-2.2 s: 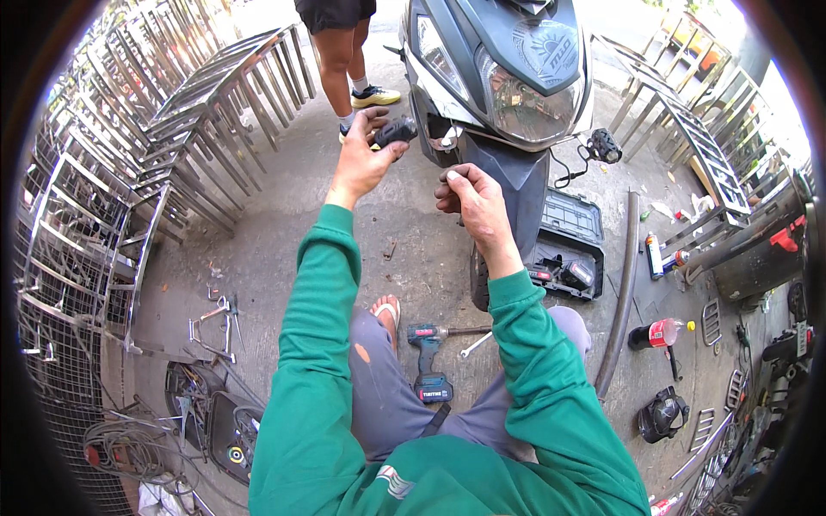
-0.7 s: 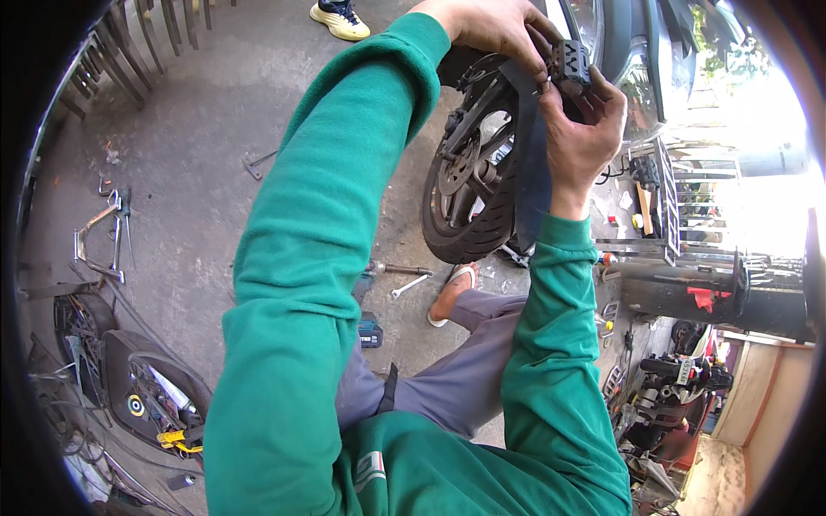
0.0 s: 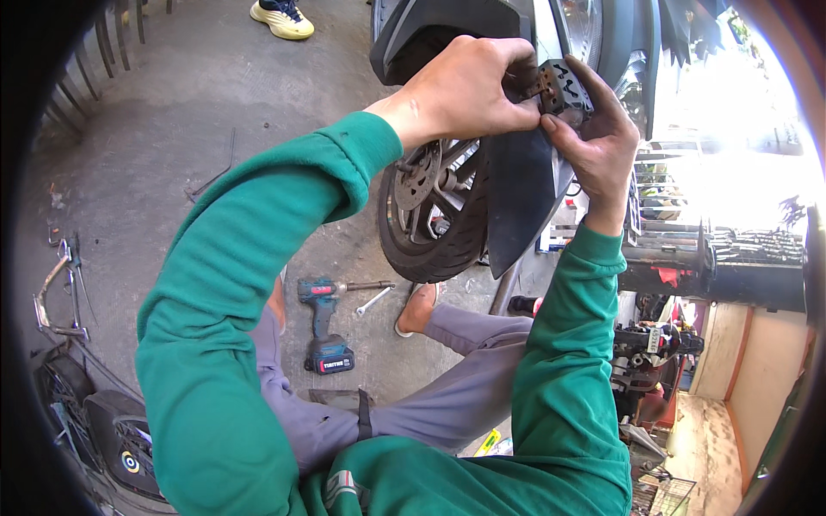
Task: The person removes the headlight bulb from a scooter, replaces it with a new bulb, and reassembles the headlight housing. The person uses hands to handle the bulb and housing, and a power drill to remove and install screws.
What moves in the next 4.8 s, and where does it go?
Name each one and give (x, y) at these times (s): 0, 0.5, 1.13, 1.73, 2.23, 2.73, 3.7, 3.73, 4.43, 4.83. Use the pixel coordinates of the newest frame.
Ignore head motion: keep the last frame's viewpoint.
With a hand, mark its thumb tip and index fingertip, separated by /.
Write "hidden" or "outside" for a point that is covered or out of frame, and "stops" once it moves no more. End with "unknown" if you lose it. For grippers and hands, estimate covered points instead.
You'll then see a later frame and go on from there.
small metal bolt: hidden hidden hidden hidden hidden (248, 180) (292, 244) (292, 242) (292, 238) (278, 224)
small metal nut: hidden hidden hidden hidden hidden hidden (249, 228) (247, 227) (244, 225) (273, 224)
left hand: (532, 108)/(522, 80) (527, 112)/(525, 80) (527, 115)/(523, 87) (479, 60)/(475, 51) (223, 301)/(215, 284) (243, 279)/(237, 271) (251, 231)/(245, 223) (251, 231)/(246, 223) (250, 225)/(247, 221) (267, 225)/(267, 218)
right hand: (542, 117)/(571, 59) (539, 128)/(570, 66) (536, 130)/(569, 67) (543, 129)/(586, 69) (389, 249)/(387, 237) (247, 182)/(249, 174) (293, 242)/(292, 239) (293, 240)/(292, 237) (293, 234)/(291, 231) (280, 223)/(278, 219)

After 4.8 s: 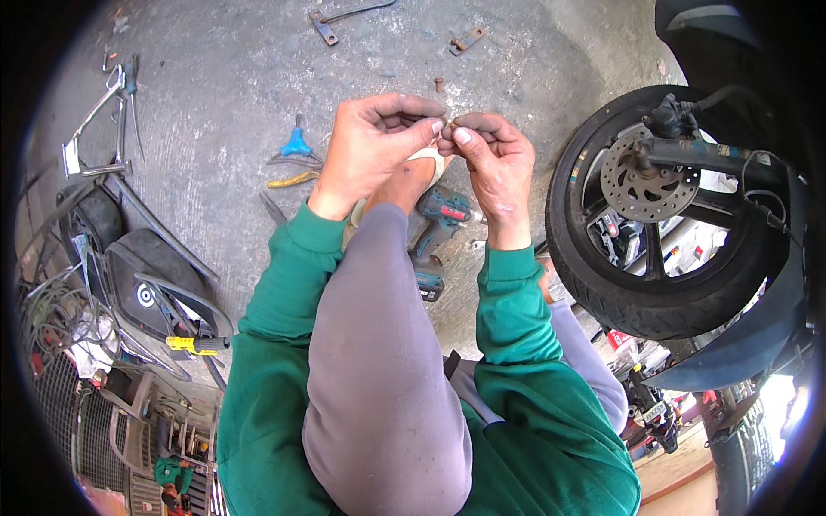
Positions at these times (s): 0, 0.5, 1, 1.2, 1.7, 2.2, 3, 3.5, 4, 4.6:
small metal bolt: (450, 128) (435, 130) (421, 137) (431, 125) (374, 127) (369, 128) (356, 129) (367, 136) (378, 142) (412, 220)
small metal nut: (443, 125) (426, 134) (412, 141) hidden hidden hidden (351, 131) (361, 138) hidden hidden
left hand: (433, 123)/(437, 110) (423, 134)/(432, 118) (398, 142)/(404, 135) (335, 134)/(335, 126) (347, 139)/(343, 123) (348, 134)/(346, 123) (346, 133)/(346, 120) (354, 144)/(356, 124) (371, 148)/(373, 136) (373, 163)/(373, 152)
right hand: (455, 130)/(453, 119) (440, 133)/(441, 122) (432, 138)/(434, 129) (434, 124)/(435, 115) (378, 137)/(379, 128) (383, 140)/(381, 130) (363, 132)/(366, 126) (377, 135)/(378, 129) (383, 144)/(386, 144) (374, 172)/(379, 170)

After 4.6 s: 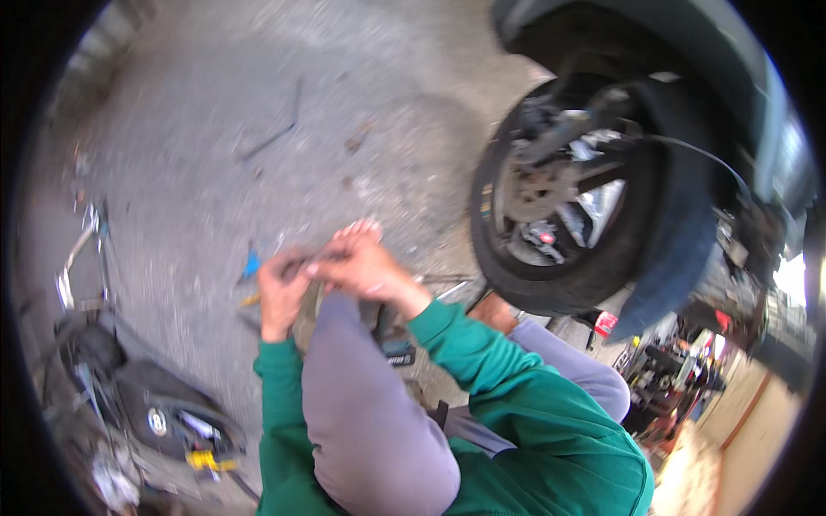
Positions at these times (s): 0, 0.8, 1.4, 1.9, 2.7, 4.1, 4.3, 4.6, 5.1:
black auxiliary LED light: hidden (767, 233) (767, 233) (767, 233) (762, 225) (756, 212) (749, 210) (750, 197) (751, 183)
small metal bolt: (340, 292) (475, 469) (677, 490) (752, 192) hidden hidden hidden hidden hidden
small metal nut: hidden (365, 443) outside hidden hidden hidden hidden hidden hidden
left hand: (313, 263)/(312, 254) (345, 460)/(355, 434) outside unknown
right hand: (316, 269)/(320, 267) (501, 479)/(482, 446) (678, 494)/(692, 477) (755, 206)/(751, 182) (752, 197)/(754, 174) (753, 194)/(743, 168) (746, 195)/(739, 167) (743, 185)/(736, 165) (755, 168)/(723, 153)

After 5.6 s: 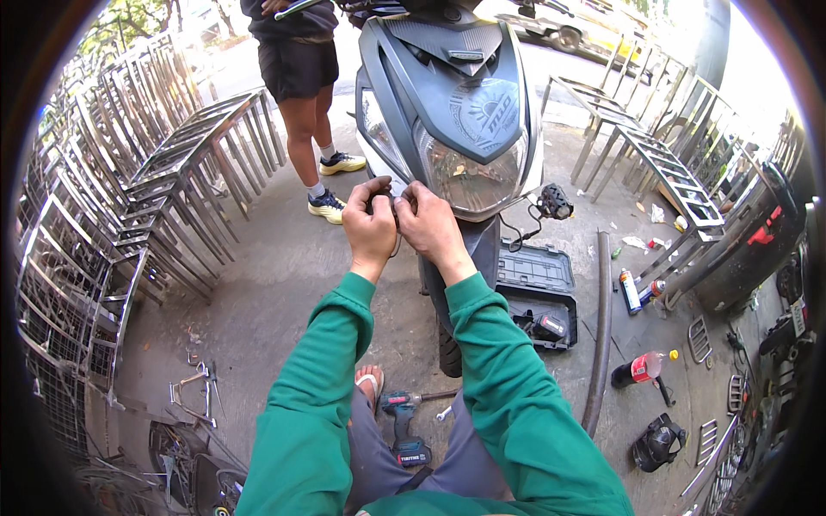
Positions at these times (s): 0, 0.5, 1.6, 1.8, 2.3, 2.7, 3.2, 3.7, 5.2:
left hand: (379, 196)/(386, 179) (379, 196)/(385, 182) (373, 197)/(387, 179) (375, 196)/(387, 180) (365, 187)/(373, 174) (349, 202)/(359, 192) (373, 201)/(384, 192) (379, 204)/(389, 196) (371, 208)/(376, 206)
right hand: (399, 199)/(406, 198) (396, 192)/(401, 205) (403, 195)/(406, 199) (401, 196)/(404, 197) (414, 183)/(413, 197) (409, 216)/(418, 191) (408, 226)/(414, 184) (409, 225)/(415, 182) (395, 233)/(403, 188)

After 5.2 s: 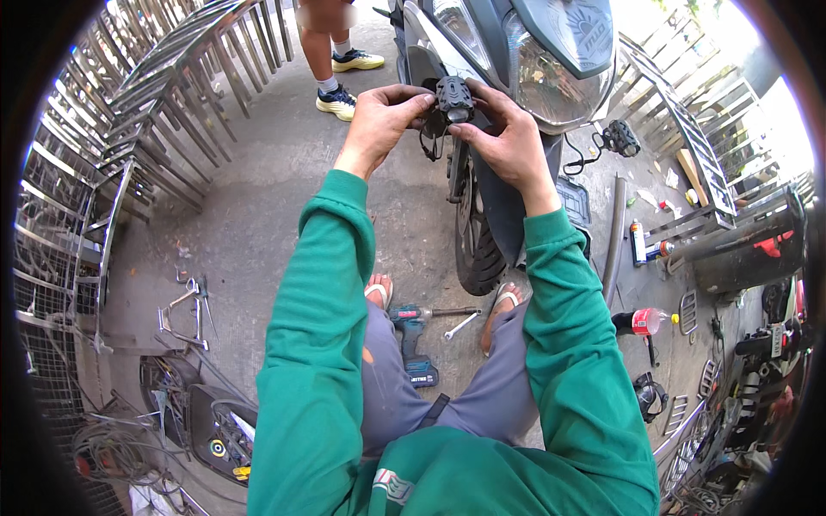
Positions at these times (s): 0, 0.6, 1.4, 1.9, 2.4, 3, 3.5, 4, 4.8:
black auxiliary LED light: (453, 99) (456, 99) (457, 99) (456, 98) (459, 101) (460, 99) (483, 85) (488, 81) (494, 84)
left hand: (430, 96)/(433, 96) (430, 93)/(435, 90) (433, 100)/(436, 97) (427, 83)/(434, 106) (432, 86)/(435, 97) (446, 79)/(454, 90) (460, 85)/(457, 90) (460, 76)/(466, 91) (465, 80)/(463, 91)
right hand: (457, 128)/(472, 81) (456, 128)/(474, 82) (459, 127)/(474, 82) (458, 129)/(473, 86) (458, 122)/(471, 78) (465, 118)/(477, 84) (492, 106)/(497, 76) (490, 98)/(502, 73) (486, 98)/(501, 71)

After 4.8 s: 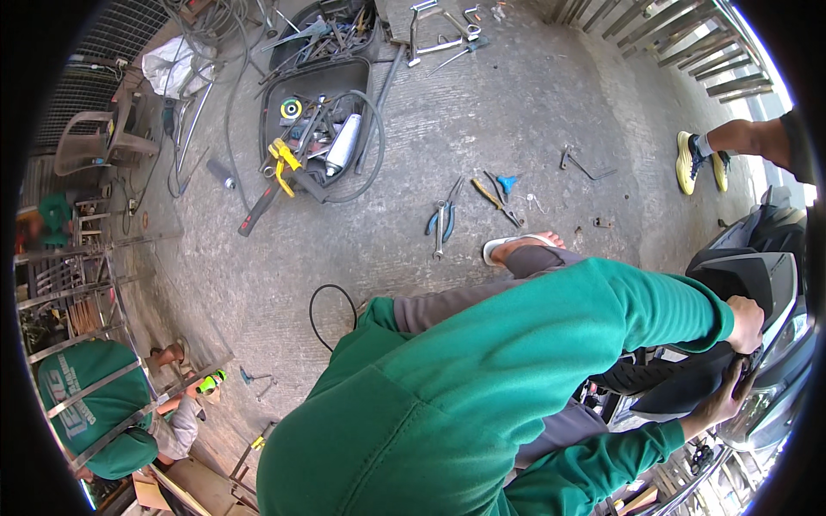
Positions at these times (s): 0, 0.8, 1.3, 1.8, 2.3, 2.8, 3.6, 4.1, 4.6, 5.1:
black auxiliary LED light: (747, 365) (753, 352) (750, 349) (752, 345) (751, 346) (751, 346) (753, 351) (749, 357) (748, 352) hidden
silver spray can: (343, 143) (343, 143) (343, 143) (343, 143) (343, 143) (344, 135) (265, 46) (311, 114) stops
small silver wrench: (439, 231) (439, 231) (439, 231) (439, 231) (439, 231) (439, 231) (439, 231) (439, 231) (437, 227) (436, 214)
left hand: (751, 340)/(742, 333) (758, 304)/(758, 292) (345, 192)/(331, 172) (350, 177)/(341, 162) (348, 176)/(341, 161) (338, 155)/(321, 143) (249, 52)/(227, 41) (362, 158)/(365, 144) (450, 228)/(427, 203) (440, 216)/(430, 213)
right hand: (740, 361)/(752, 364) (741, 362)/(754, 362) (742, 357)/(757, 357) (742, 356)/(756, 356) (744, 356)/(757, 355) (743, 358)/(758, 358) (744, 360)/(755, 363) (739, 364)/(752, 365) (712, 399)/(730, 395) (704, 401)/(716, 389)

